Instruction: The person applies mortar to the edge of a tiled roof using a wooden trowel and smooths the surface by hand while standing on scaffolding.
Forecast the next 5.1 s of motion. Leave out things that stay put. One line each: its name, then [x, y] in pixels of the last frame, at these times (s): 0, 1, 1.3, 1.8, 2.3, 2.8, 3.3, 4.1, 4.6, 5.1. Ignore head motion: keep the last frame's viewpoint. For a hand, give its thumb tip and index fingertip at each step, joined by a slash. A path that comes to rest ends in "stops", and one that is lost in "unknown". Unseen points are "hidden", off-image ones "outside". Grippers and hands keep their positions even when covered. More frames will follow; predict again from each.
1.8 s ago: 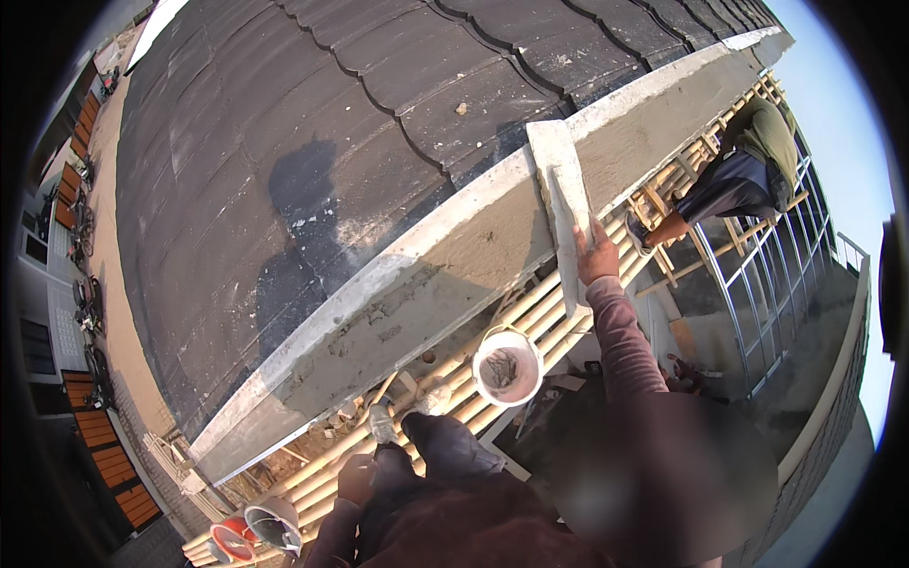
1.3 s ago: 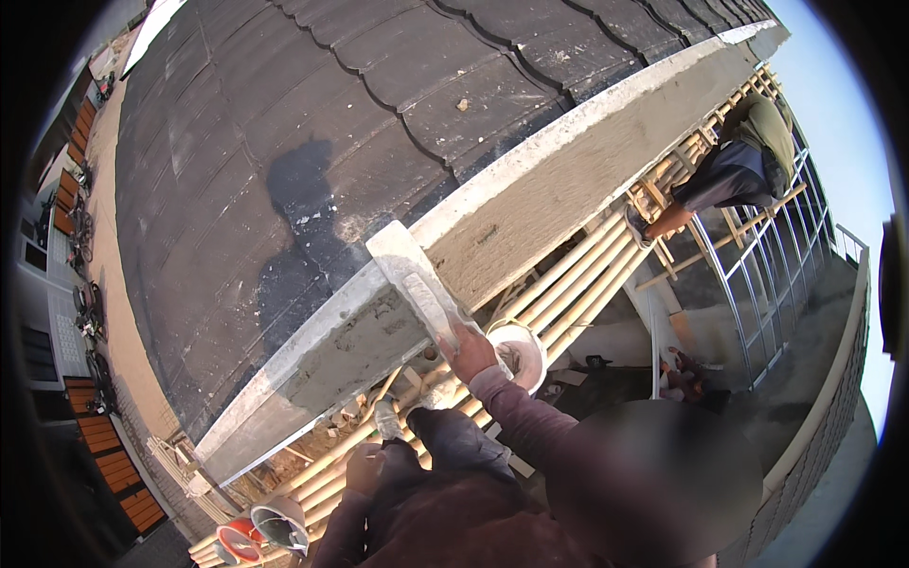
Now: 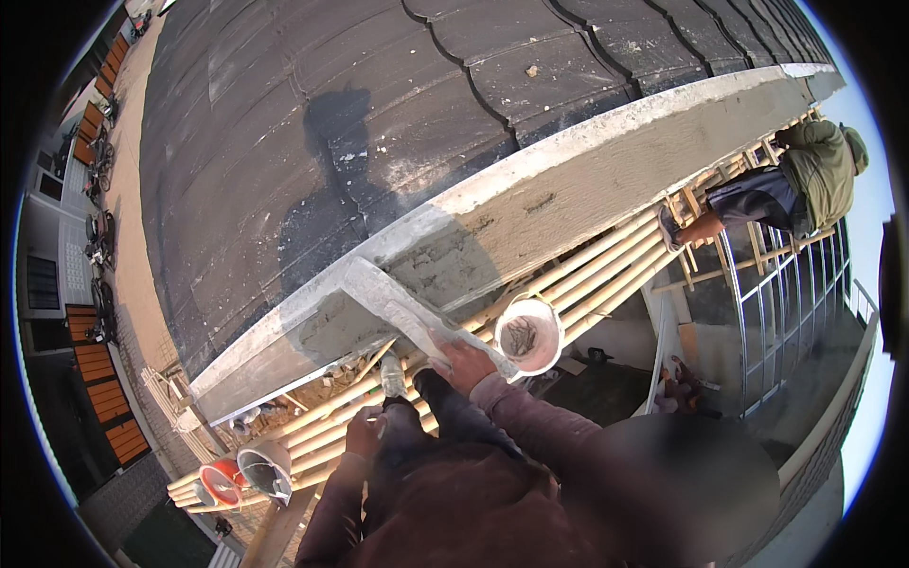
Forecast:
long wooden plastering trowel: [423, 327] [544, 442] [584, 391] [647, 287] [708, 254] [696, 168] [687, 154] [710, 142] [741, 147] [651, 169]
left hand: [384, 416]/[379, 411] [428, 320]/[424, 307] [505, 287]/[508, 248] [572, 247]/[566, 193] stops
right hand: [439, 359]/[440, 325] [542, 449]/[552, 456] [508, 508]/[510, 519] [644, 319]/[654, 311] [706, 278]/[716, 264] [697, 176]/[699, 155] [691, 162]/[694, 144] [716, 139]/[720, 130] [742, 139]/[747, 135] [662, 175]/[665, 155]

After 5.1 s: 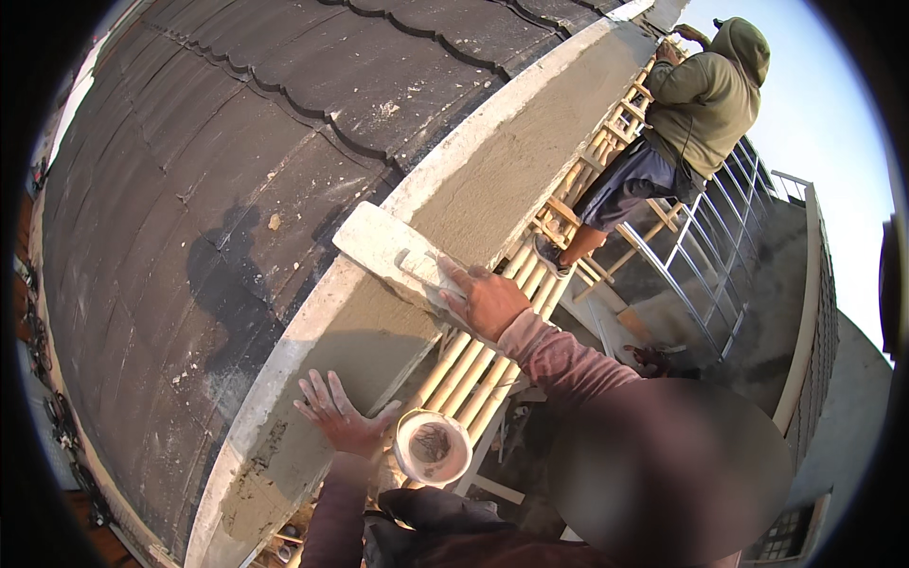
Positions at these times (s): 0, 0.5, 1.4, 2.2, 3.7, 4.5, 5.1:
long wooden plastering trowel: [438, 284] [465, 247] [383, 336] [487, 480] [483, 554] outside [513, 556]
left hand: [395, 405]/[333, 376] [379, 537]/[356, 523] outside [307, 426]/[285, 395] [414, 341]/[387, 266] [403, 336]/[371, 263] [415, 332]/[387, 268]
right hand: [453, 287]/[454, 252] [460, 245]/[471, 217] [389, 347]/[395, 309] [483, 500]/[498, 488] [488, 555]/[489, 558] outside [509, 557]/[512, 564]

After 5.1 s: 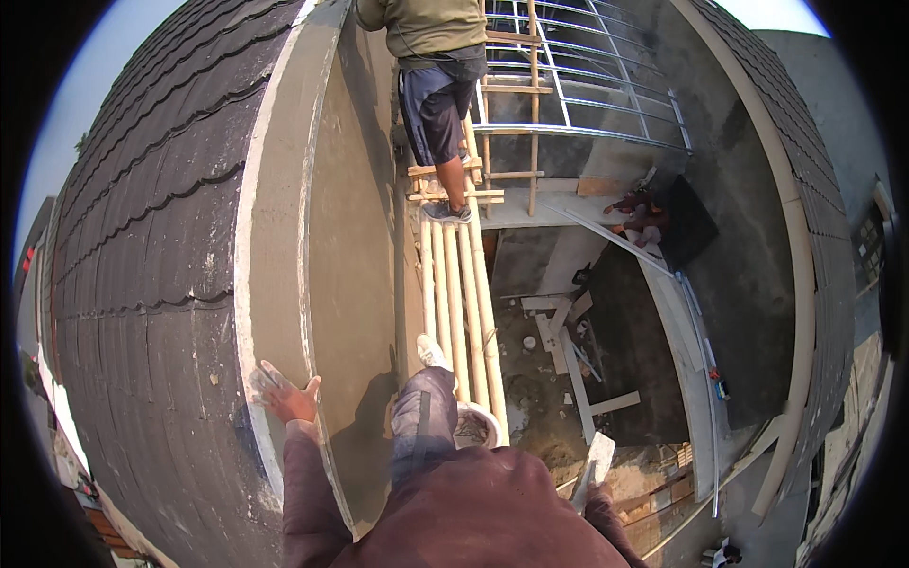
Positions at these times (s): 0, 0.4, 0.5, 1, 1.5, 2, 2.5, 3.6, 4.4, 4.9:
long wooden plastering trowel: [594, 476] [556, 330] [529, 284] [347, 78] [311, 85] [290, 127] [288, 139] [290, 127] [278, 164] [285, 161]
left hand: [315, 382]/[259, 363] [315, 361]/[261, 347] [316, 363]/[262, 351] [324, 381]/[265, 378] [318, 374]/[267, 379] [329, 385]/[267, 389] [320, 379]/[269, 393] [332, 384]/[266, 392] [328, 374]/[264, 388] [326, 370]/[265, 388]
right hand: [588, 480]/[601, 482] [560, 333]/[568, 316] [533, 286]/[537, 265] [352, 72]/[350, 60] [303, 81]/[307, 73] [294, 119]/[291, 109] [297, 130]/[290, 122] [293, 117]/[288, 109] [288, 155]/[278, 144] [285, 154]/[282, 147]

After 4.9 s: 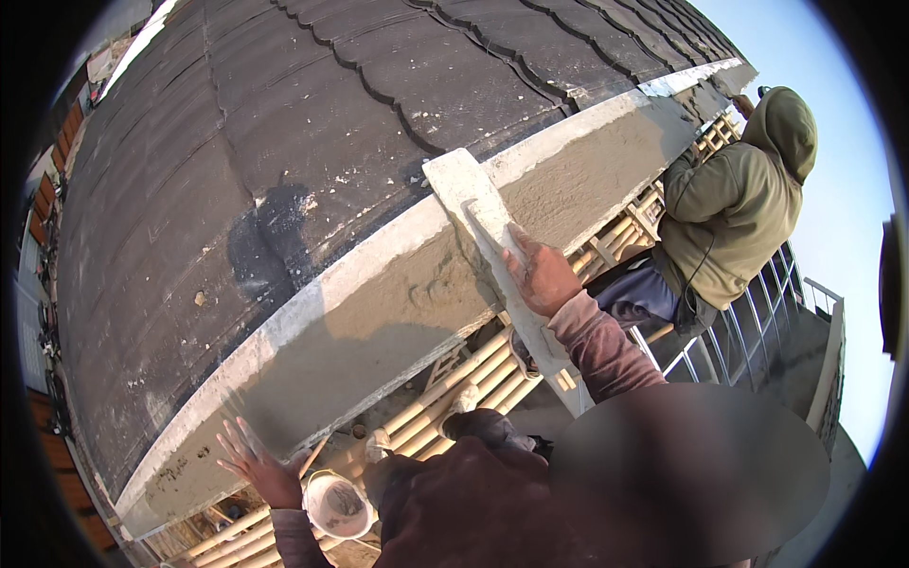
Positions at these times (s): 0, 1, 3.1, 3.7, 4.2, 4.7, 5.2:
long wooden plastering trowel: [500, 253] [414, 286] [397, 331] [441, 319] [602, 185] [490, 263] [543, 235]
right hand: [510, 254]/[515, 228] [435, 287]/[438, 254] [406, 345]/[407, 307] [453, 332]/[453, 290] [613, 170]/[614, 163] [501, 250]/[504, 233] [547, 222]/[555, 204]

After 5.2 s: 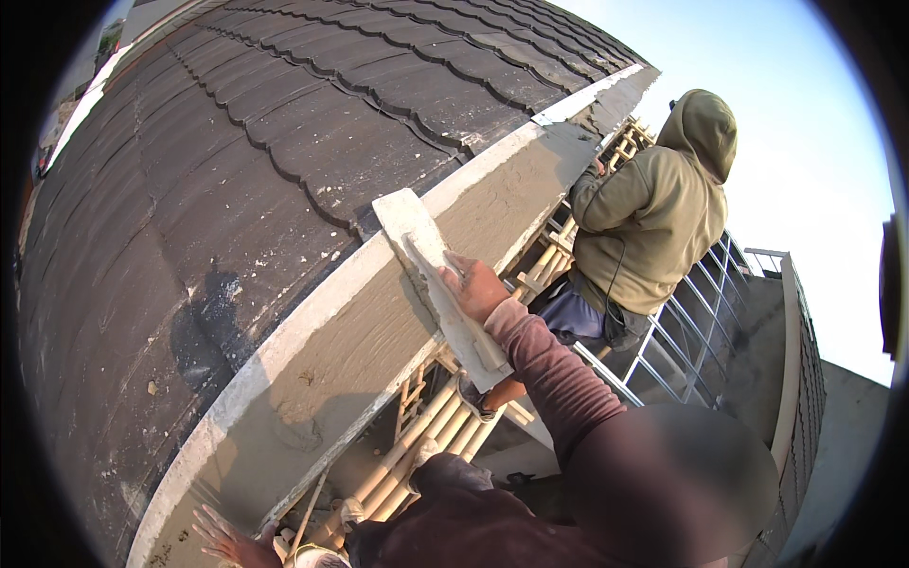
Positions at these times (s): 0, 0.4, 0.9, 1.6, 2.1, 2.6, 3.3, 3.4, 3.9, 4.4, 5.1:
long wooden plastering trowel: [443, 284] [375, 333] [309, 408] [297, 420] [520, 238] [353, 376] [348, 363] [388, 324] [305, 405] [269, 428] [291, 442]
right hand: [442, 271]/[450, 251] [386, 335]/[389, 306] [318, 414]/[310, 381] [306, 431]/[302, 395] [525, 218]/[529, 211] [353, 376]/[354, 345] [344, 361]/[348, 331] [380, 317]/[386, 297] [306, 407]/[303, 378] [270, 439]/[263, 406] [293, 452]/[289, 420]

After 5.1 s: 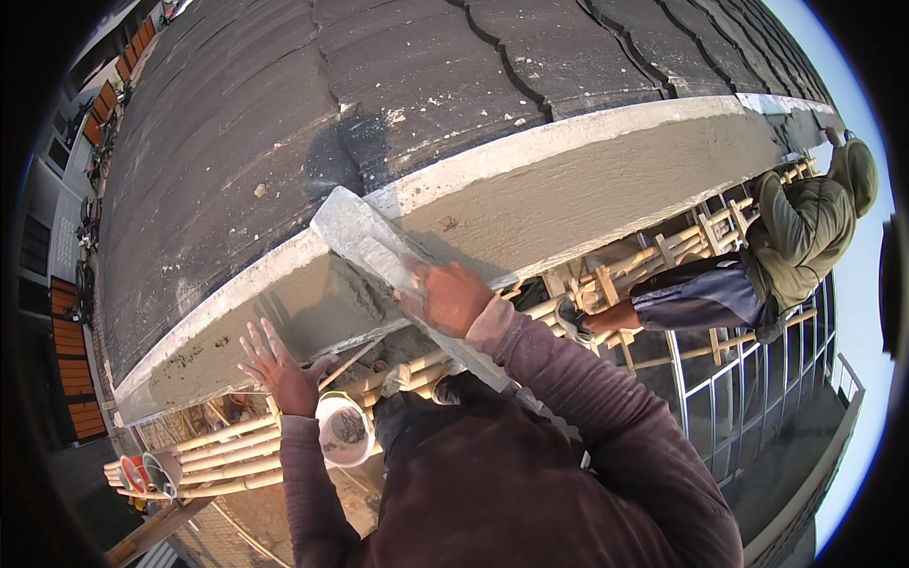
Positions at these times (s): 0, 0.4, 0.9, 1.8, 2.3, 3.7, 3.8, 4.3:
long wooden plastering trowel: [403, 284] [680, 207] [598, 212] [693, 186] [703, 176] [613, 200] [632, 200] [519, 231]
left hand: [331, 359]/[261, 322] [335, 360]/[265, 317] [302, 371]/[256, 327] [310, 360]/[255, 327] [322, 364]/[259, 323] [336, 359]/[265, 318] stops
right hand: [401, 295]/[411, 262] [687, 191]/[692, 183] [602, 226]/[608, 205] [705, 166]/[704, 167] [715, 158]/[715, 158] [631, 192]/[636, 181] [641, 194]/[646, 183] [538, 233]/[548, 209]

